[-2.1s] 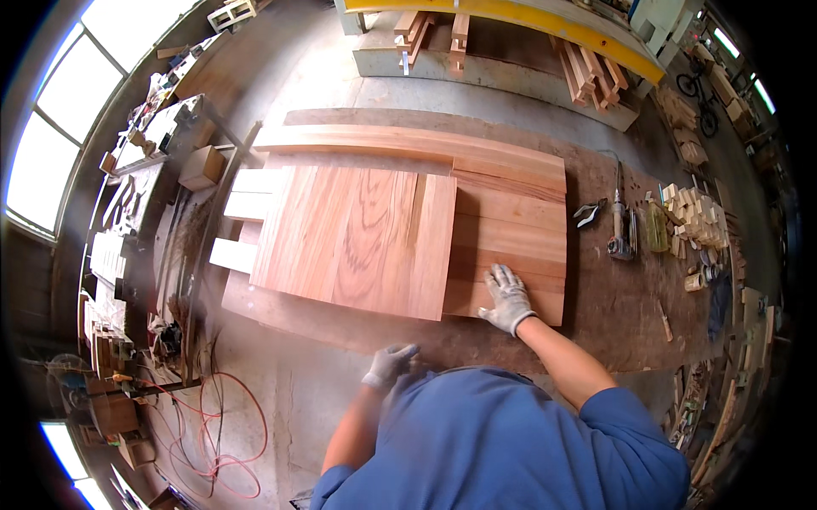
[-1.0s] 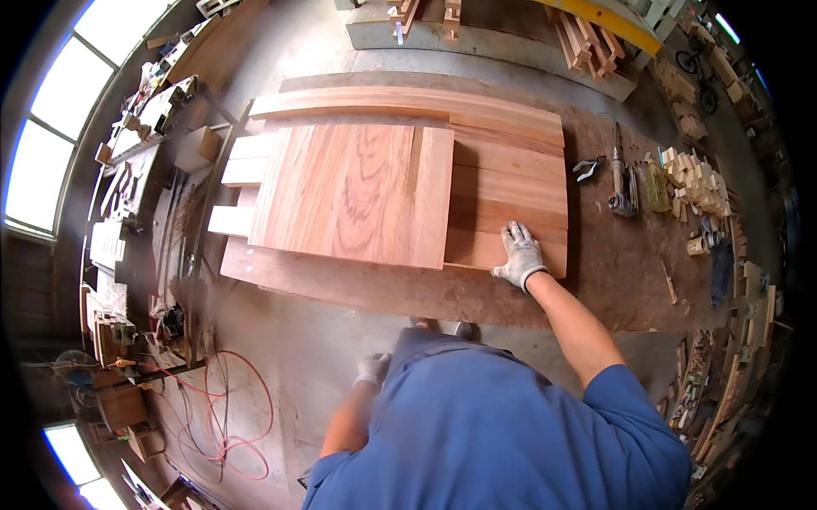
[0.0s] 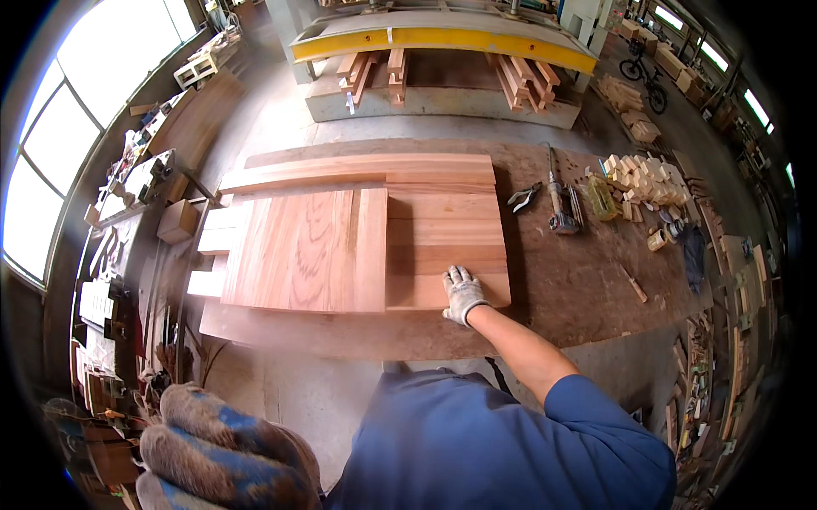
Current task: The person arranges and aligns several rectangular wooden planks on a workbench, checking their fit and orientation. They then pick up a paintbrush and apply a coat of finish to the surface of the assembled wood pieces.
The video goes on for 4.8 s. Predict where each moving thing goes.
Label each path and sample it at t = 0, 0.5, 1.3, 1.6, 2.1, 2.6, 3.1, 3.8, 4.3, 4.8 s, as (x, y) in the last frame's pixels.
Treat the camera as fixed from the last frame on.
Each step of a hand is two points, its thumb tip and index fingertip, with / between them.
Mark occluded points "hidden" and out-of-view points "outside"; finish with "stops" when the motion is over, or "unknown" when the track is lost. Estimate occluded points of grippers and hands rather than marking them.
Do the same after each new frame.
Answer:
left hand: outside/(227, 466) outside/(216, 487) (319, 306)/(324, 293) (355, 389)/(354, 388) (373, 450)/(372, 450) (356, 450)/(355, 450) (306, 430)/(306, 430) (296, 398)/(300, 402) (288, 383)/(294, 387) (278, 381)/(279, 384)
right hand: (446, 312)/(448, 272) (449, 313)/(451, 273) (451, 311)/(454, 273) (448, 312)/(451, 273) (448, 312)/(451, 273) (447, 311)/(455, 271) (439, 311)/(461, 270) (443, 317)/(463, 280) (441, 313)/(460, 281) (370, 270)/(391, 249)

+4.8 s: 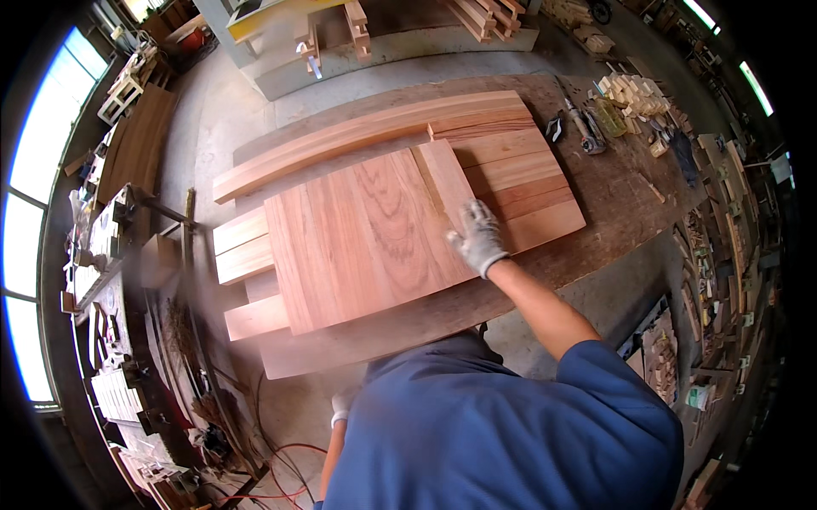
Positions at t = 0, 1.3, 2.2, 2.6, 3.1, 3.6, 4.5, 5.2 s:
left hand: (361, 389)/(361, 390) (338, 334)/(332, 319) (358, 343)/(361, 335) (357, 337)/(351, 323) (350, 333)/(349, 321) (349, 339)/(345, 322) (356, 322)/(366, 312) (346, 303)/(323, 274)
right hand: (451, 233)/(463, 204) (421, 243)/(432, 213) unknown

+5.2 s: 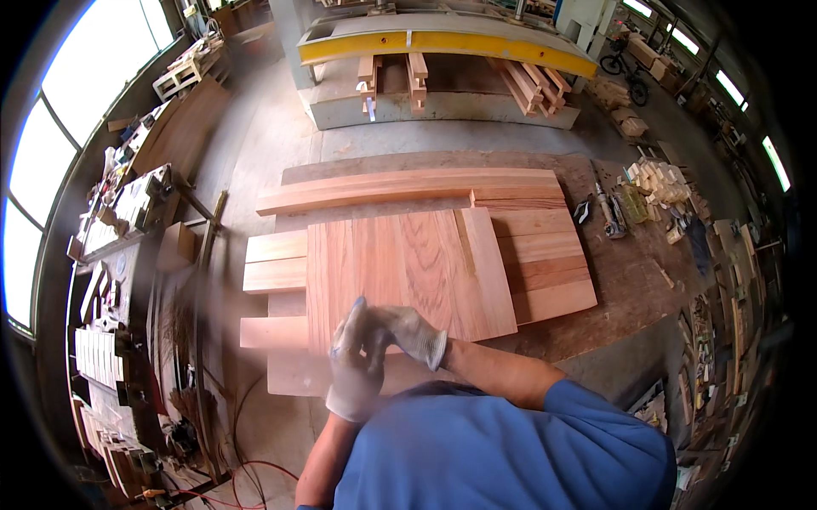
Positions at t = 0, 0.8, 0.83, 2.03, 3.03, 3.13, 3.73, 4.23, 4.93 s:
left hand: (380, 335)/(365, 304) (395, 359)/(398, 347) (395, 360)/(397, 348) (405, 342)/(397, 304) (407, 345)/(405, 313) (410, 349)/(406, 319) (410, 354)/(403, 325) stops
right hand: (375, 307)/(361, 323) (350, 389)/(361, 378) (350, 392)/(360, 380) (369, 365)/(373, 363) (369, 373)/(370, 366) (371, 373)/(372, 364) stops

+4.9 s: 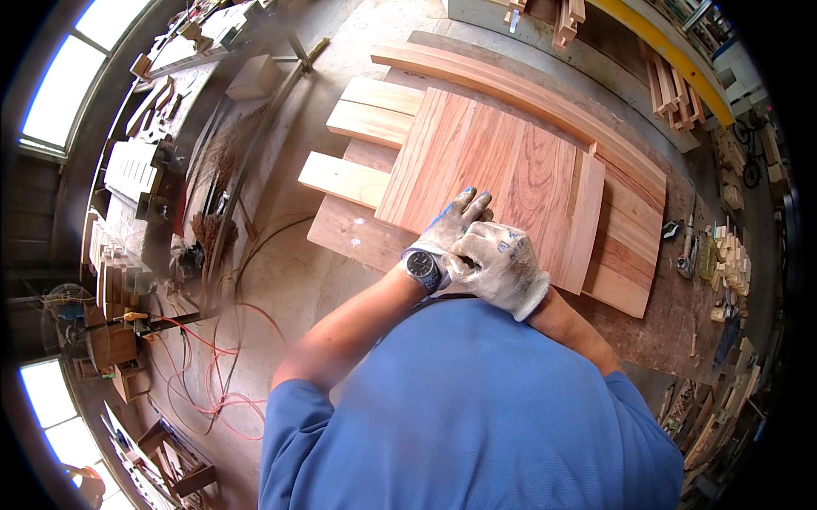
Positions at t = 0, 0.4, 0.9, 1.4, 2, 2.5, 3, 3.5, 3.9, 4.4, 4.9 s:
left hand: (484, 262)/(490, 231) (485, 263)/(490, 235) (481, 259)/(484, 235) (453, 223)/(458, 207) (448, 273)/(473, 258) (461, 270)/(484, 255) (487, 266)/(505, 252) (496, 271)/(511, 254) (485, 283)/(502, 261) (484, 299)/(502, 273) (496, 273)/(497, 267)
right hand: (452, 260)/(461, 254) (452, 262)/(462, 253) (450, 263)/(459, 255) (458, 227)/(468, 228) (490, 234)/(506, 210) stops

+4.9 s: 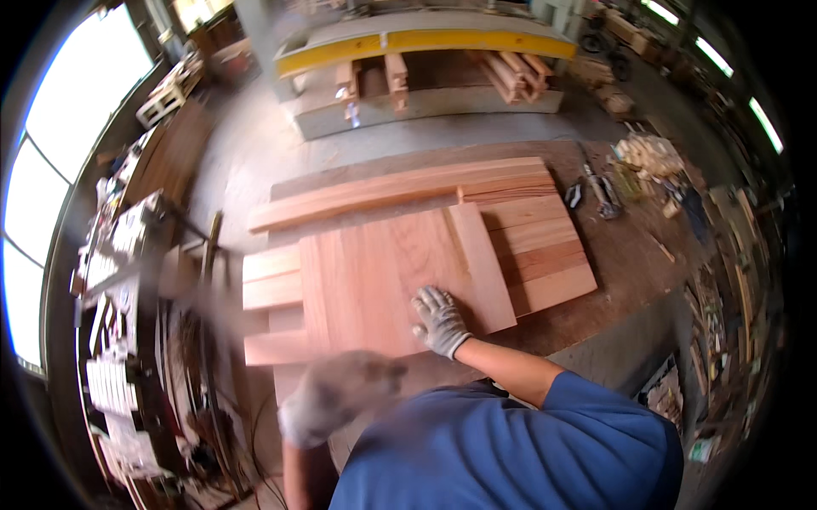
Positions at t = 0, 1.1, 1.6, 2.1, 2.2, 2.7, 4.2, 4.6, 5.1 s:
left hand: (391, 381)/(394, 373) (406, 495)/(408, 493) (375, 494)/(377, 493) (328, 487)/(330, 488) (311, 480)/(313, 479) (257, 449)/(263, 449) (193, 321)/(196, 326) (206, 282)/(207, 286) (214, 265)/(215, 268)
right hand: (417, 325)/(418, 298) (430, 303)/(435, 276) (368, 304)/(397, 275) (390, 312)/(410, 286) (396, 310)/(414, 286) (394, 309)/(425, 295) (337, 271)/(371, 271) (306, 311)/(334, 318) (284, 309)/(309, 324)

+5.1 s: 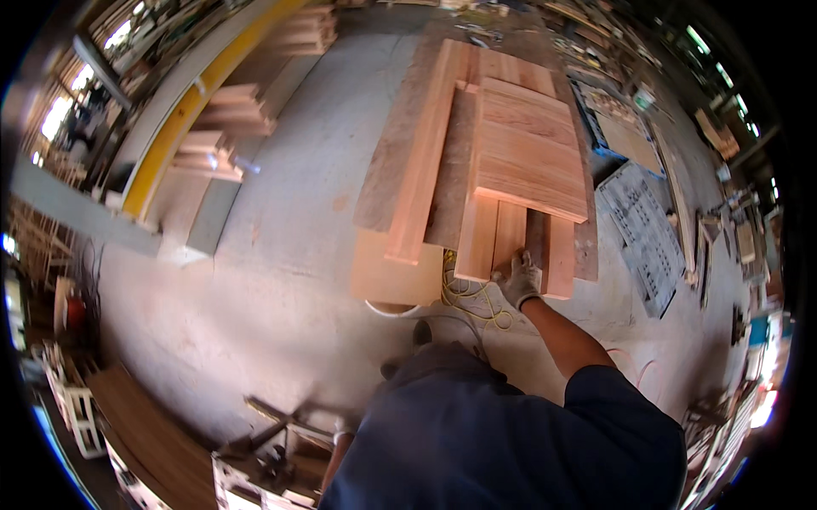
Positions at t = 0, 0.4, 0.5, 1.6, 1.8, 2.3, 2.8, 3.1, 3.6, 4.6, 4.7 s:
left hand: (356, 409)/(358, 410) (348, 375)/(351, 376) (348, 367)/(351, 368) (346, 365)/(345, 368) (339, 363)/(339, 363) (287, 340)/(289, 342) (285, 342)/(285, 344) (266, 307)/(270, 306) (267, 248)/(271, 249) (273, 195)/(270, 195) (275, 200)/(273, 199)
right hand: (495, 276)/(516, 252) (493, 271)/(510, 252) (494, 250)/(506, 240) (502, 222)/(504, 215) (503, 232)/(508, 221) (502, 249)/(514, 239) (504, 260)/(522, 250) (497, 271)/(508, 257) (480, 274)/(504, 259) (298, 312)/(292, 322) (297, 301)/(291, 310)

